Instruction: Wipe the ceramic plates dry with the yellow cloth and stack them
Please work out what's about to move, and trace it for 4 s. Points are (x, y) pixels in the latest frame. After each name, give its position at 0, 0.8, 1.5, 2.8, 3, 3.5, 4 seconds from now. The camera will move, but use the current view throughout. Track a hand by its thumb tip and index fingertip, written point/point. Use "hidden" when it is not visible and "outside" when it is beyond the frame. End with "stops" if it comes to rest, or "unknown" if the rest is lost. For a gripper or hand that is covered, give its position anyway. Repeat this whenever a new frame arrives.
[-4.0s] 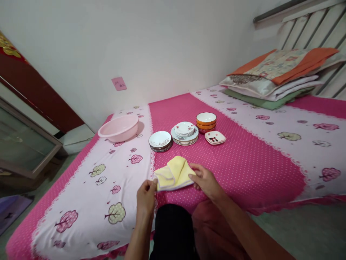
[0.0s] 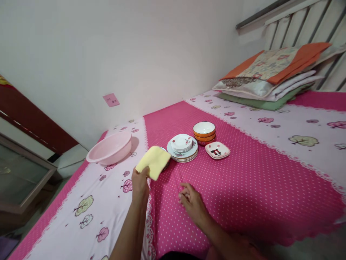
yellow cloth: (154, 162) (156, 153) (153, 157) stops
left hand: (148, 167)/(144, 163) (160, 157)/(158, 150) (155, 253)/(159, 235) (159, 213)/(156, 189) (158, 211)/(155, 188) (166, 209)/(159, 194) (151, 207)/(147, 196)
right hand: (180, 193)/(179, 186) (180, 195)/(178, 191) (186, 232)/(189, 235) (204, 189)/(194, 168) (208, 188)/(196, 170) (192, 194)/(192, 200) (182, 215)/(182, 222)

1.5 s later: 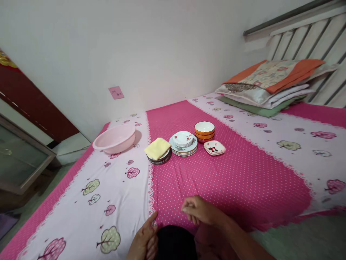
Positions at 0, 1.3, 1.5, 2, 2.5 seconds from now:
left hand: (157, 222)/(159, 213) (160, 194)/(158, 176) (159, 194)/(157, 176) (166, 192)/(160, 181) (153, 191)/(149, 182)
right hand: (182, 210)/(185, 213) (200, 178)/(193, 161) (203, 178)/(194, 163) (189, 183)/(189, 188) (179, 199)/(179, 204)

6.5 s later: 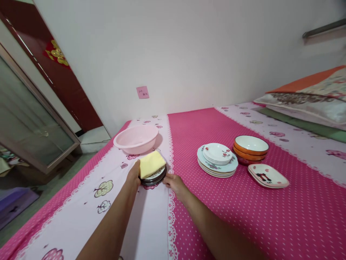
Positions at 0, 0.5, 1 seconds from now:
right hand: (162, 180)/(161, 176) (195, 189)/(195, 187) (228, 159)/(227, 161)

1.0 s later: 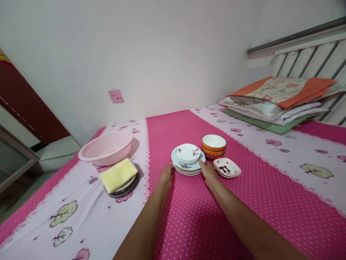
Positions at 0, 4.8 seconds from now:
stack of large floral plates: (188, 168) (102, 243)
large pale blue floral plate: (188, 161) (101, 238)
stack of small red-flowered plates: (188, 153) (103, 221)
stack of orange bowls: (214, 146) (72, 201)
left hand: (173, 160)/(174, 161) (74, 195)/(79, 197)
right hand: (198, 158)/(198, 160) (213, 162)/(212, 157)

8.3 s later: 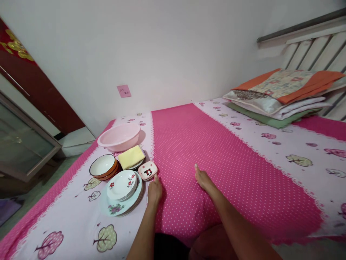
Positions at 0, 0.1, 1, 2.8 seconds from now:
left hand: (167, 178)/(164, 181) (166, 177)/(166, 185) (140, 159)/(136, 155) (118, 195)/(108, 199)
right hand: (193, 164)/(194, 178) (193, 164)/(193, 177) (163, 195)/(163, 205) unknown

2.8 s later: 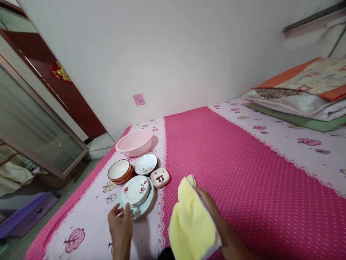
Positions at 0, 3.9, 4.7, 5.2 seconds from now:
yellow cloth: hidden (191, 215) (192, 217) (194, 225)
stack of small red-flowered plates: (136, 191) (165, 158) (163, 159) (166, 161)
left hand: (131, 199)/(122, 202) (181, 158)/(179, 153) (181, 163)/(179, 153) (152, 241)/(157, 239)

